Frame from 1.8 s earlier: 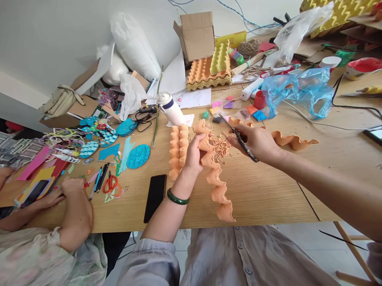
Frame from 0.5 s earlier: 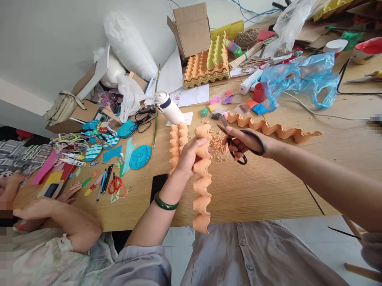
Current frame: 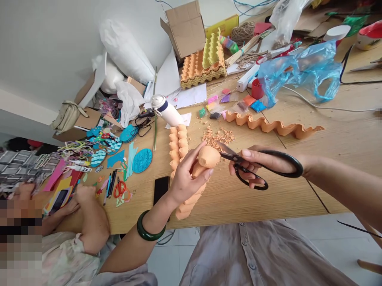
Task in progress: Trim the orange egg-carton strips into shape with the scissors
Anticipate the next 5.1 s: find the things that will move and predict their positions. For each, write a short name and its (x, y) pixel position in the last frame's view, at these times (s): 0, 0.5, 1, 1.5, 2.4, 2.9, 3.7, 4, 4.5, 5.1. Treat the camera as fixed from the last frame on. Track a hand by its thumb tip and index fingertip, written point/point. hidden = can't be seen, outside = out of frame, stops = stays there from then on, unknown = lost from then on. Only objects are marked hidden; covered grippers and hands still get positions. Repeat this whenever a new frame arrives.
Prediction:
orange egg-carton strip: (200, 171) (202, 172) (201, 169) (198, 168) (220, 163) (224, 163) (203, 134) (182, 143) (174, 145) (176, 145)
black-handled scissors: (242, 160) (242, 166) (245, 160) (231, 161) (244, 143) (249, 141) (259, 133) (233, 144) (236, 151) (229, 158)
left hand: (212, 169)/(206, 142) (215, 169)/(209, 144) (213, 166)/(205, 142) (211, 164)/(201, 140) (230, 163)/(215, 137) (233, 166)/(218, 131) (229, 146)/(220, 138) (206, 138)/(202, 137) (192, 146)/(189, 139) (193, 150)/(193, 141)
right hand: (237, 150)/(235, 174) (233, 157)/(232, 178) (228, 164)/(235, 165) (216, 163)/(227, 162) (223, 154)/(227, 144) (227, 153)/(230, 140) (244, 127)/(246, 127) (217, 146)/(223, 140) (226, 156)/(226, 150) (223, 163)/(220, 156)

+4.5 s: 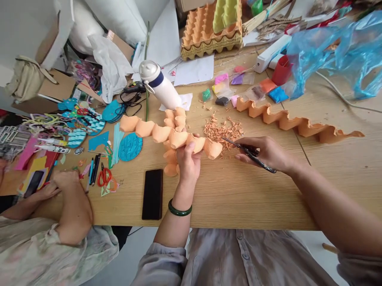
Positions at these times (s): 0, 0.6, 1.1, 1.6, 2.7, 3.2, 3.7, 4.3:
orange egg-carton strip: (169, 136) (173, 137) (176, 136) (178, 135) (171, 142) (174, 142) (177, 143) (178, 142)
black-handled scissors: (247, 151) (237, 158) (237, 159) (238, 158) (235, 153) stops
left hand: (193, 140)/(189, 129) (195, 145)/(194, 132) (196, 145)/(197, 134) (196, 144)/(197, 134) (205, 146)/(192, 136) (205, 146)/(193, 136) (209, 148)/(195, 137) (209, 148)/(195, 137)
right hand: (234, 156)/(233, 147) (230, 164)/(226, 154) (231, 166)/(225, 158) (231, 164)/(225, 156) (229, 155)/(233, 151) (233, 153)/(237, 154) (232, 155)/(235, 152) (234, 154)/(239, 157)

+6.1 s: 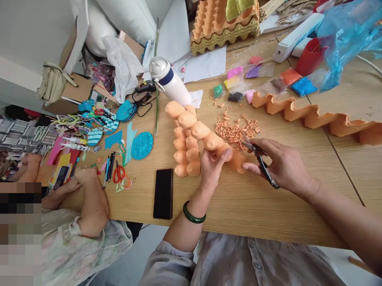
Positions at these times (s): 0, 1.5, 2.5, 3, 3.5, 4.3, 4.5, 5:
orange egg-carton strip: (205, 136) (244, 140) (244, 142) (249, 135) (233, 136) (224, 134) (221, 133) (209, 133)
black-handled scissors: (258, 156) (270, 147) (269, 146) (276, 141) (272, 147) (266, 148) (263, 150) (252, 151)
left hand: (230, 147)/(222, 145) (255, 163)/(246, 157) (228, 146)/(228, 153) (241, 154)/(234, 140) (256, 171)/(244, 143) (218, 154)/(234, 144) (217, 150)/(233, 142) (219, 155)/(219, 131)
right hand: (243, 160)/(246, 146) (246, 155)/(248, 141) (249, 151)/(248, 139) (253, 144)/(254, 132) (254, 150)/(252, 134) (252, 153)/(246, 140) (250, 155)/(243, 141) (246, 158)/(246, 142)

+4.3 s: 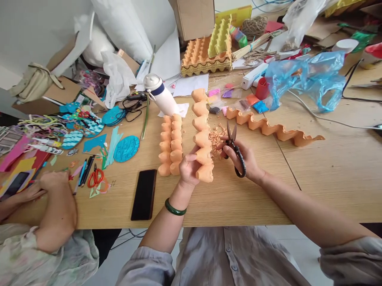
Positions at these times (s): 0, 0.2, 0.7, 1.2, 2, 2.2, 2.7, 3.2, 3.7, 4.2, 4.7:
orange egg-carton strip: (202, 133) (199, 132) (190, 132) (189, 134) (195, 129) (196, 129) (197, 130) (197, 135) (200, 135) stops
black-handled scissors: (233, 145) (231, 147) (225, 149) (225, 154) (226, 154) (226, 155) (225, 156) (227, 150) (223, 150) stops
left hand: (196, 147)/(210, 143) (196, 144)/(210, 141) (198, 150)/(199, 132) (196, 153)/(201, 135) (210, 153)/(205, 139) (211, 152)/(206, 139) (211, 151)/(206, 138) (203, 151)/(205, 141) (203, 151)/(207, 148) stops
right hand: (222, 148)/(220, 140) (221, 149)/(218, 141) (220, 155)/(221, 142) (215, 161)/(219, 159) (222, 140)/(218, 166) (219, 143)/(220, 167) (217, 143)/(221, 163) (220, 155)/(224, 152) (225, 152)/(222, 147) (224, 151)/(221, 145) (225, 152)/(223, 148)

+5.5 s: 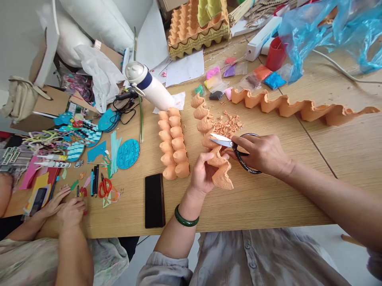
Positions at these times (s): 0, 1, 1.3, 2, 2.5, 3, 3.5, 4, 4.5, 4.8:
orange egg-carton strip: (208, 137) (205, 129) (207, 128) (201, 128) (187, 131) (184, 131) (185, 131) (180, 131) (162, 133) (159, 136)
black-handled scissors: (234, 145) (241, 140) (241, 146) (242, 144) (239, 146) (229, 152) (230, 153) (236, 146) (231, 152) (230, 154)
left hand: (213, 152)/(217, 150) (218, 152)/(215, 142) (221, 153)/(216, 140) (216, 150)/(209, 137) (202, 144)/(200, 131) (198, 144)/(200, 133) (197, 144)/(198, 133) (194, 142)/(192, 130) (184, 145)/(175, 130) (182, 146)/(171, 132)
right hand: (230, 148)/(233, 144) (233, 133)/(234, 149) (226, 151)/(244, 159) (225, 149)/(240, 156) (227, 153)/(226, 145) (234, 153)/(224, 145) (236, 153)/(225, 146) (230, 151)/(228, 142) (230, 156)/(226, 147) (231, 155)/(224, 148)

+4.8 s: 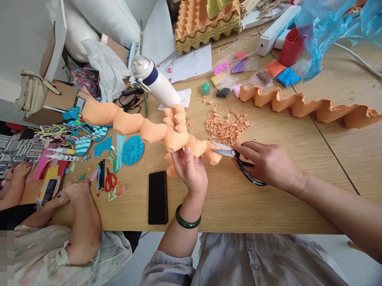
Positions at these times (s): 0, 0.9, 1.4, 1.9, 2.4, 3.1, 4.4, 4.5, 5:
orange egg-carton strip: (164, 134) (167, 133) (171, 129) (174, 133) (173, 132) (177, 132) (177, 139) (163, 140) (175, 133)
black-handled scissors: (236, 155) (239, 150) (244, 143) (239, 155) (236, 159) (240, 158) (255, 131) stops
left hand: (188, 146)/(176, 130) (193, 145)/(177, 130) (202, 148)/(181, 133) (196, 145)/(185, 130) (193, 147)/(184, 130) (192, 145)/(186, 132) (175, 139)/(176, 139) (164, 140)/(166, 140) (173, 144)/(181, 130)
right hand: (238, 156)/(231, 148) (237, 154)/(234, 145) (247, 147)/(244, 140) (239, 159)/(234, 156) (241, 161)/(236, 159) (238, 160)/(239, 164) (252, 120)/(244, 135) (252, 120)/(243, 135) (251, 125)/(243, 135)

